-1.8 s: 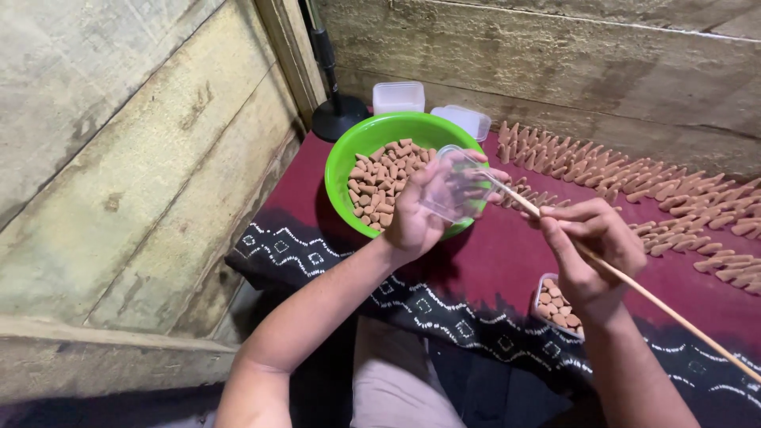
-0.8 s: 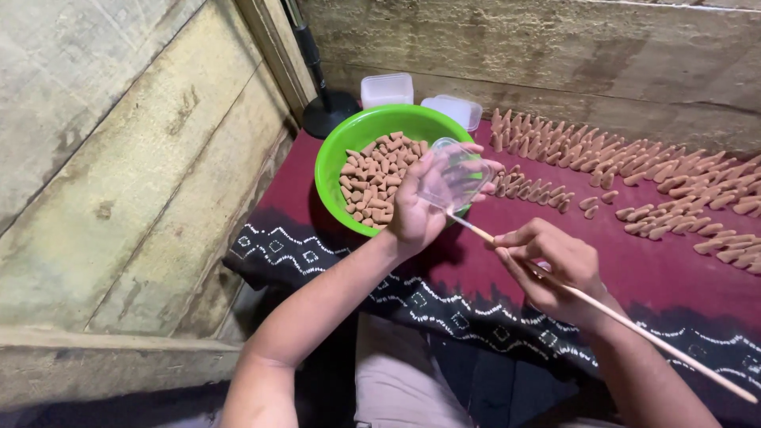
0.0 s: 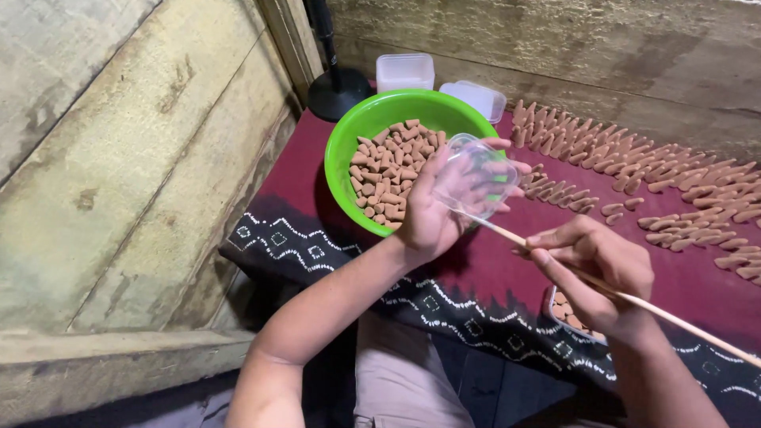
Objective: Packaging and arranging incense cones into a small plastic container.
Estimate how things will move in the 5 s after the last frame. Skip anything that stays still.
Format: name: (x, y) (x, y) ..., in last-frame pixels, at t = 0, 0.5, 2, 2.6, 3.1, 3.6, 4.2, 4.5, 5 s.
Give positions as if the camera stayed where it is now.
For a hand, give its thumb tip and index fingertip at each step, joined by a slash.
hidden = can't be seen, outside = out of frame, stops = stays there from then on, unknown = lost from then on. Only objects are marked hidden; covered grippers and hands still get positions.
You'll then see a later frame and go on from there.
clear plastic lid: (474, 177) (489, 194) (484, 193) (475, 179) (485, 189) (490, 197) (489, 206) (490, 219) (482, 233)
long wooden paintbrush: (612, 290) (642, 262) (627, 319) (646, 312) (615, 330) (617, 327) (643, 325) (619, 326) (619, 340)
left hand: (443, 148)/(508, 146) (470, 174)/(520, 166) (457, 170)/(514, 146) (443, 164)/(513, 143) (453, 167)/(519, 149) (456, 172)/(520, 156) (485, 186)/(476, 194) (493, 194)/(510, 187) (455, 171)/(536, 187)
right hand: (535, 253)/(561, 270) (576, 211)/(605, 242) (550, 243)/(576, 260) (565, 245)/(596, 271) (528, 275)/(546, 288) (529, 265)/(551, 276) (603, 283)/(612, 286) (563, 267)/(583, 274) (539, 280)/(555, 287)

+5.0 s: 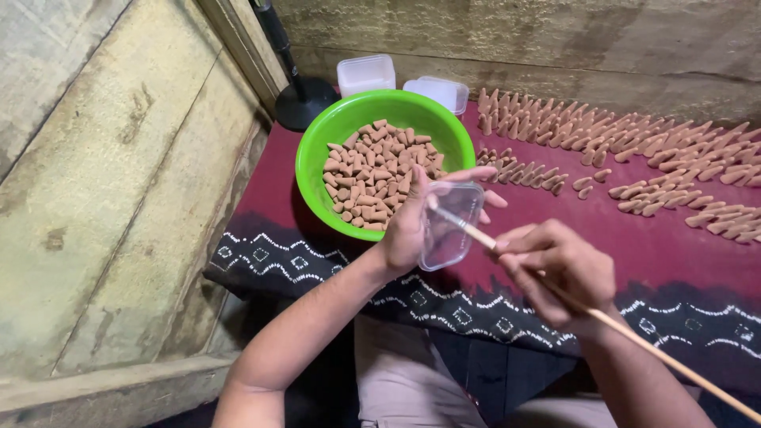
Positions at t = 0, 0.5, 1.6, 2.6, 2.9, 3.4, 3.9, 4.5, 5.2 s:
clear plastic lid: (451, 224) (448, 217) (451, 211) (395, 219) (394, 227) (458, 239) (604, 274) (587, 281) (579, 278)
long wooden paintbrush: (592, 311) (595, 333) (594, 314) (467, 176) (444, 165) (495, 172) stops
left hand: (416, 166)/(497, 173) (446, 171)/(486, 155) (414, 161)/(491, 159) (403, 200)/(401, 180) (384, 201)/(384, 186) (439, 224)/(439, 192) (573, 294)/(557, 233) (566, 284)/(564, 244) (571, 282)/(573, 244)
right hand: (510, 262)/(525, 268) (497, 292)/(517, 295) (511, 275)/(530, 282) (451, 183)/(465, 134) (432, 175)/(441, 142) (495, 234)/(491, 212) (581, 318)/(609, 257) (571, 314)/(577, 268) (570, 289)/(578, 252)

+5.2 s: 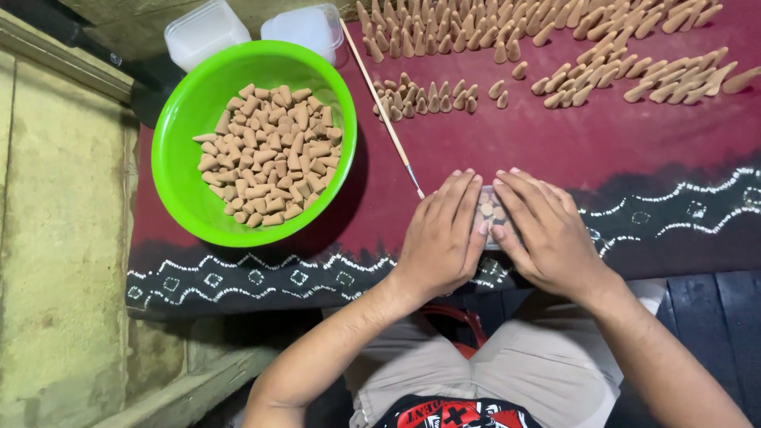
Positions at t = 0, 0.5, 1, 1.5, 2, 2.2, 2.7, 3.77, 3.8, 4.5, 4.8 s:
clear plastic lid: (492, 216) (491, 210) (492, 209) (492, 218) (530, 209) (538, 208) outside outside stops
long wooden paintbrush: (383, 112) (383, 112) (383, 112) (383, 112) (383, 112) (383, 112) (383, 112) (372, 132) (368, 131) (353, 124) (358, 117)
small plastic container filled with cones: (492, 220) (492, 220) (492, 220) (486, 220) (521, 214) (526, 213) outside outside stops
left hand: (486, 223)/(481, 178) (484, 223)/(480, 176) (487, 227)/(483, 178) (456, 217)/(445, 178) (414, 199)/(406, 176) (423, 203)/(412, 178) (426, 200)/(417, 177) (399, 193)/(389, 177) (397, 193)/(387, 177) (404, 160)/(391, 120) (388, 151)/(378, 114)
right hand: (492, 227)/(492, 182) (493, 227)/(491, 183) (494, 227)/(491, 181) (465, 254)/(494, 194) (496, 243)/(500, 207) (499, 242)/(512, 203) outside outside outside (497, 167)/(492, 156) (509, 158)/(504, 150)

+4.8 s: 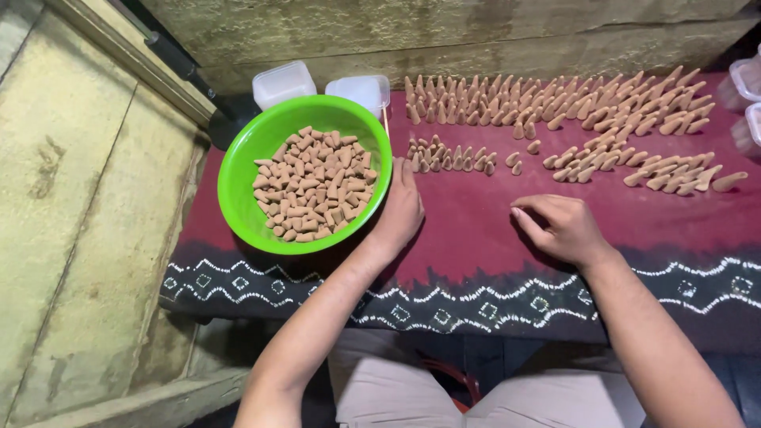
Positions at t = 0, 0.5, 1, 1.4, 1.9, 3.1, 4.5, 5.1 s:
long wooden paintbrush: (391, 160) (388, 159) (389, 164) (389, 167) (390, 182) (390, 182) (390, 182) (393, 196)
empty clear plastic container: (283, 83) (283, 83) (283, 83) (283, 83) (283, 83) (279, 77) (264, 272) (299, 277)
left hand: (412, 193)/(408, 161) (403, 185)/(402, 157) (407, 175)/(405, 157) (410, 172)/(404, 152) (433, 234)/(425, 204) (271, 94)/(270, 88) (256, 304)/(219, 251) (273, 309)/(274, 245)
right hand: (516, 213)/(512, 205) (518, 214)/(513, 208) (516, 214)/(512, 207) (517, 215)/(511, 207) (513, 215)/(514, 212) (512, 214)/(513, 213) (477, 228)/(476, 220) (393, 226)/(411, 226)

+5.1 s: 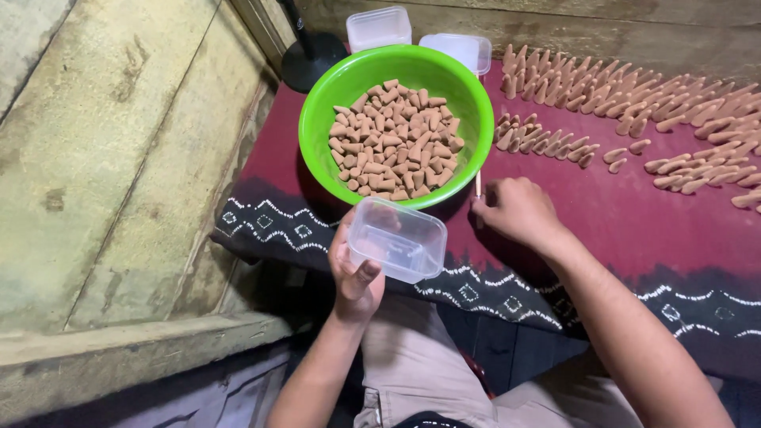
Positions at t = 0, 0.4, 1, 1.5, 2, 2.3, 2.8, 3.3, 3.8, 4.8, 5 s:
long wooden paintbrush: (478, 174) (484, 222) (486, 223) (494, 224) (665, 266) (705, 329) (637, 338) (645, 343) (623, 329) (616, 321) (615, 320)
empty clear plastic container: (397, 240) (400, 252) (421, 260) (460, 261) (494, 240) (519, 234) (525, 238) (543, 241) (532, 233) (533, 226) (533, 224)
left hand: (374, 268)/(367, 201) (373, 270)/(375, 213) (382, 262)/(393, 219) (426, 251)/(444, 220) (461, 210)/(500, 204) (494, 203)/(519, 194) (499, 210)/(517, 205) (524, 222)/(536, 215) (502, 217)/(525, 206) (498, 209)/(518, 224) (497, 207)/(518, 225)
right hand: (473, 205)/(489, 209) (504, 307)/(522, 305) (497, 279)/(517, 290) (511, 271)/(526, 274) (609, 370)/(623, 333) (638, 299)/(620, 290) (573, 265)/(578, 263) (568, 260)/(564, 251) (563, 266)/(565, 264) (559, 266)/(557, 268) (563, 266)/(557, 269)

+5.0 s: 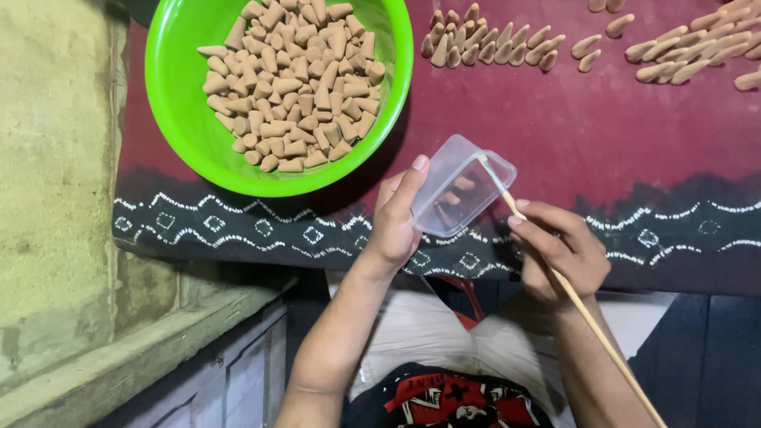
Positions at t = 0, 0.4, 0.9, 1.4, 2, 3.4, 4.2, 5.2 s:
long wooden paintbrush: (571, 292) (570, 297) (578, 296) (574, 300) (573, 294) (585, 310) (590, 301) (593, 311)
left hand: (425, 159)/(456, 175) (429, 157)/(449, 187) (432, 155)/(442, 203) (437, 155)/(447, 204) (445, 158)/(454, 203) (437, 160)/(469, 180) (431, 163)/(463, 174) (418, 162)/(457, 159)
right hand: (512, 223)/(506, 226) (506, 231)/(501, 237) (505, 232)/(500, 238) (507, 243)/(499, 248) (514, 232)/(506, 231) (489, 251)/(485, 255) (503, 242)/(497, 239) (496, 253)/(492, 250)

